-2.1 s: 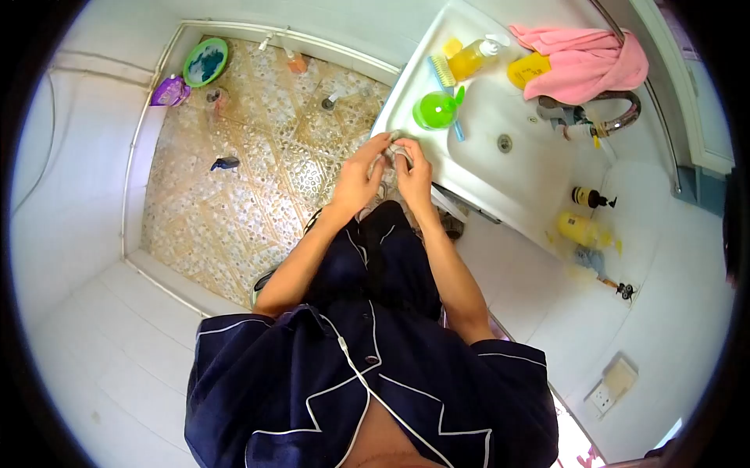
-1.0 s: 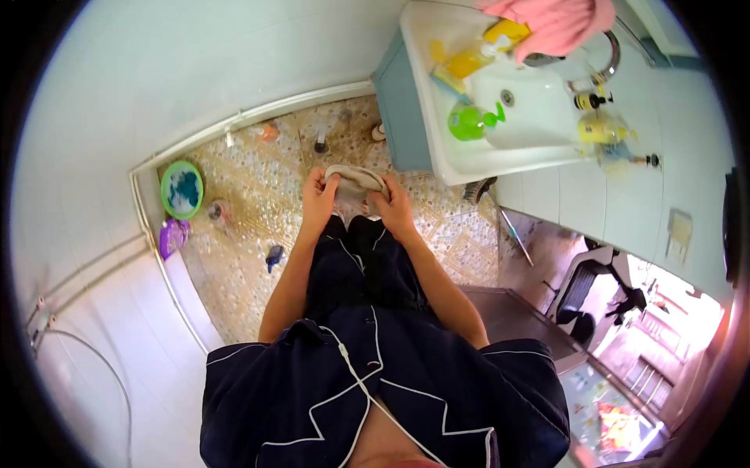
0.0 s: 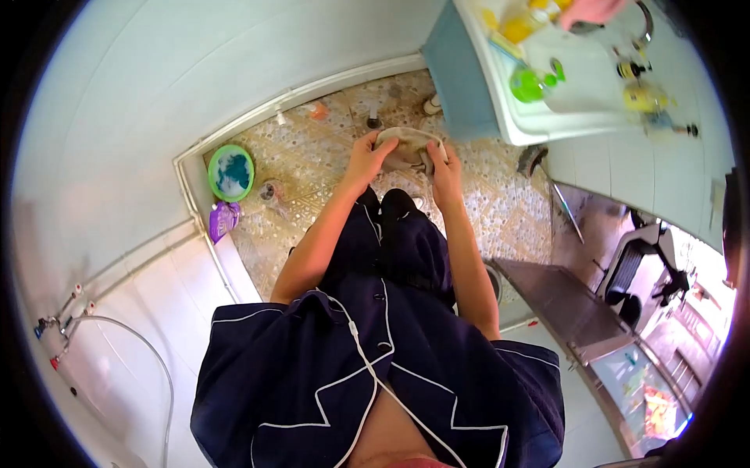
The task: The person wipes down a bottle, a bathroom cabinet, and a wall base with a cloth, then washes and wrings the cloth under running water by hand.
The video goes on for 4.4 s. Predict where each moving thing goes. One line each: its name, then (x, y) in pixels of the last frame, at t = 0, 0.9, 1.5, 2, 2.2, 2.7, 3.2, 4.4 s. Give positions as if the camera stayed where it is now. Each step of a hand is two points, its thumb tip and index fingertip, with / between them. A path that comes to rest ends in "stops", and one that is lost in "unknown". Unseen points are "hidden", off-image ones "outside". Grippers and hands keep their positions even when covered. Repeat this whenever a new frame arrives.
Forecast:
off-white cleaning cloth: (409, 146) (284, 185) (253, 164) (265, 142) (268, 141) (277, 127) (271, 130) (275, 122)
left hand: (397, 138)/(398, 140) (266, 191)/(274, 189) (235, 163)/(242, 163) (262, 141)/(266, 144) (260, 135)/(266, 134) (267, 126)/(274, 126) (265, 125)/(272, 126) (267, 117)/(269, 115)
right hand: (430, 143)/(426, 141) (289, 171)/(294, 167) (264, 142)/(268, 150) (286, 118)/(286, 122) (282, 120)/(286, 125) (291, 131)/(295, 130) (271, 127)/(271, 127) (280, 118)/(280, 115)

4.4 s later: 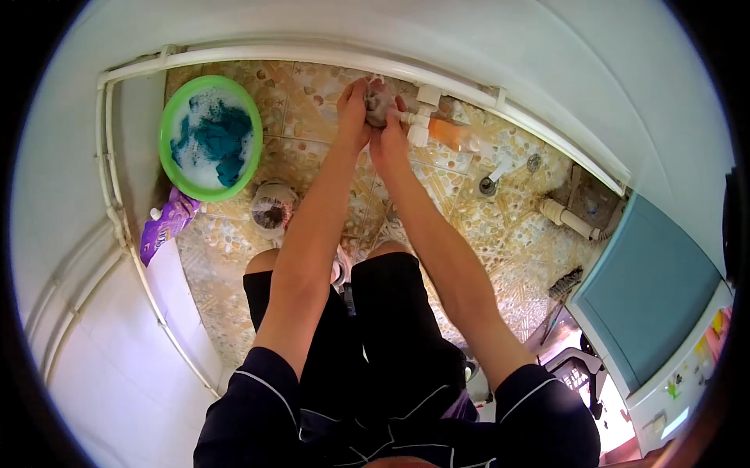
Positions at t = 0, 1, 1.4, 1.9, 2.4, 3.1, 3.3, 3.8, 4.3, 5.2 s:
off-white cleaning cloth: (376, 103) (371, 110) (352, 143) (369, 154) (432, 194) (407, 202) (416, 248) (492, 410) (583, 438) (665, 417)
orange pump bottle: (450, 135) (450, 135) (450, 135) (450, 135) (450, 135) (453, 144) (474, 196) (533, 404) (587, 421) (651, 412)
left hand: (364, 80)/(370, 76) (357, 87)/(366, 94) (337, 111)/(349, 117) (353, 125)/(365, 132) (428, 150)/(434, 174) (421, 187)/(378, 170) (432, 231)/(397, 206) (513, 402)/(499, 387) (600, 433)/(599, 420) (664, 419)/(665, 413)
right hand: (397, 107)/(393, 93) (425, 123)/(409, 133) (450, 146)/(425, 139) (424, 142)/(390, 142) (448, 186)/(441, 180) (462, 172)/(467, 162) (492, 228)/(493, 230) (551, 451)/(552, 441) outside/(595, 465) (661, 433)/(662, 428)

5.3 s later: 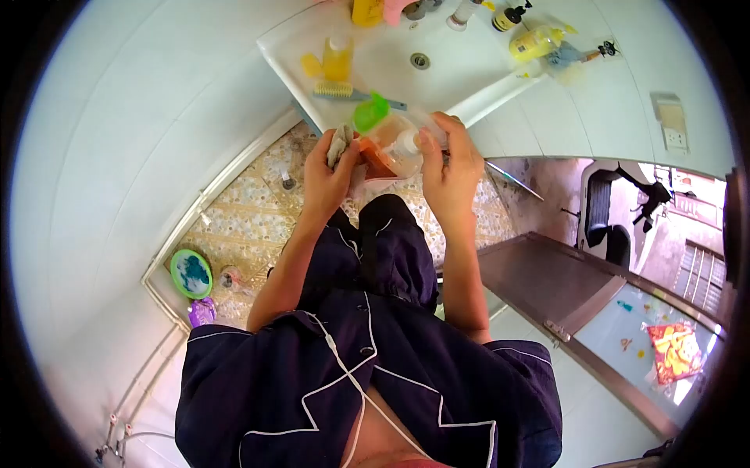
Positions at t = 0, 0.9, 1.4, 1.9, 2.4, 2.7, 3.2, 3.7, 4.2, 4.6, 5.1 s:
off-white cleaning cloth: (340, 146) (388, 174) (392, 149) (393, 157) (433, 132) (474, 84) (490, 52) (473, 93) (458, 111) (461, 101) (461, 87)
orange pump bottle: (386, 152) (376, 128) (383, 125) (381, 132) (394, 119) (421, 111) (446, 91) (442, 102) (445, 94) (439, 103) (433, 96)
left hand: (356, 143)/(354, 138) (374, 168)/(369, 157) (367, 158)/(374, 131) (408, 165)/(369, 147) (415, 141)/(385, 134) (461, 120)/(429, 103) (465, 103)/(449, 82) (461, 109)/(442, 86) (456, 118)/(432, 93) (456, 120)/(427, 95) (450, 108)/(423, 87)
right hand: (423, 132)/(432, 118) (410, 123)/(405, 104) (423, 151)/(415, 113) (417, 160)/(419, 141) (461, 99)/(460, 95) (486, 63)/(480, 65) (497, 63)/(492, 55) (472, 89)/(463, 70) (457, 107)/(444, 94) (453, 97)/(442, 87) (455, 82)/(444, 68)

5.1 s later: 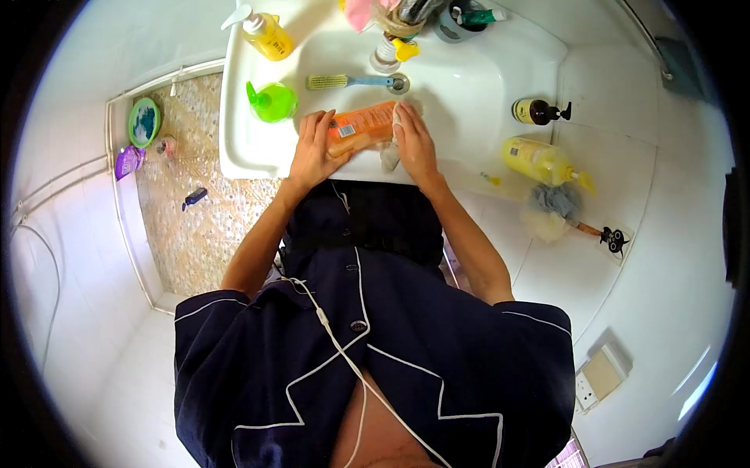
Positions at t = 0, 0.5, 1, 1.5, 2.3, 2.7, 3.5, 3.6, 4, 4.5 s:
off-white cleaning cloth: (393, 138) (393, 134) (404, 135) (380, 135) (353, 151) (327, 155) (316, 163) (356, 154) (331, 163) (353, 156)
orange pump bottle: (368, 126) (364, 130) (375, 127) (360, 134) (349, 151) (327, 157) (338, 150) (333, 151) (336, 147) (325, 159)
left hand: (351, 151)/(333, 111) (347, 137)/(336, 115) (356, 109)/(355, 112) (338, 105)/(344, 114) (310, 138)/(314, 141) (315, 180)/(289, 148) (318, 177)/(293, 141) (319, 178)/(294, 143) (319, 176)/(294, 140) (308, 183)/(289, 151)
right hand: (391, 128)/(393, 107) (393, 127)/(391, 109) (407, 134)/(405, 111) (384, 120)/(389, 109) (347, 143)/(347, 127) (322, 150)/(318, 134) (317, 159)/(308, 139) (353, 138)/(349, 117) (326, 158)/(317, 143) (345, 134)/(352, 132)

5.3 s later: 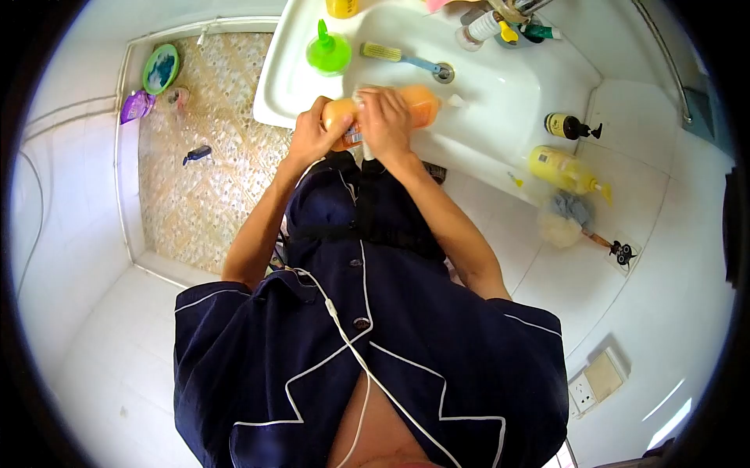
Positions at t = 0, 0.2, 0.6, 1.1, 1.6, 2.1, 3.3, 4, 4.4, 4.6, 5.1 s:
off-white cleaning cloth: (362, 119) (337, 130) (343, 123) (362, 136) (428, 116) (438, 117) (395, 85) (353, 75) (346, 76) (352, 81) (272, 183)
orange pump bottle: (382, 112) (383, 114) (396, 110) (399, 105) (396, 118) (423, 117) (351, 102) (289, 56) (303, 60) (296, 56) (295, 60)
left hand: (348, 115)/(336, 106) (325, 100)/(331, 112) (337, 115)/(334, 113) (355, 131)/(347, 115) (362, 140)/(356, 104) (404, 134)/(392, 106) (345, 125)/(330, 86) (320, 75)/(287, 56) (329, 84)/(316, 67) (319, 80)/(287, 56) (260, 185)/(278, 175)
right hand: (359, 104)/(364, 98) (330, 108)/(337, 102) (341, 113)/(344, 103) (354, 122)/(358, 108) (433, 96)/(434, 89) (447, 95)/(451, 100) (414, 55)/(398, 52) (346, 56)/(348, 54) (346, 46)/(346, 47) (362, 54)/(361, 58) (264, 178)/(258, 172)

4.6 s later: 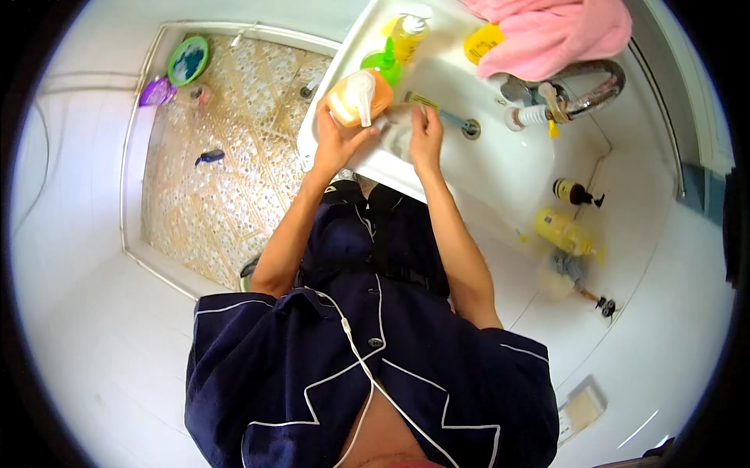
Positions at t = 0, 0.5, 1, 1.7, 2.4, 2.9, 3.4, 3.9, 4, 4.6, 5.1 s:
off-white cleaning cloth: (398, 131) (309, 214) (274, 223) (197, 156) (208, 78) (232, 91) (256, 97) (277, 85) (278, 83) (316, 88) (338, 118)
left hand: (373, 126)/(346, 95) (294, 213)/(312, 205) (260, 225)/(264, 232) (182, 144)/(187, 149) (203, 76)/(207, 72) (213, 65)/(224, 56) (249, 84)/(257, 83) (274, 72)/(280, 75) (277, 72)/(283, 74) (314, 82)/(322, 78) (338, 110)/(342, 108)
right hand: (413, 108)/(409, 109) (306, 210)/(299, 201) (282, 223)/(285, 214) (204, 153)/(209, 156) (203, 82)/(216, 71) (230, 93)/(236, 98) (263, 106)/(263, 95) (268, 88)/(282, 86) (273, 88)/(281, 88) (312, 92)/(316, 98) (334, 124)/(336, 129)

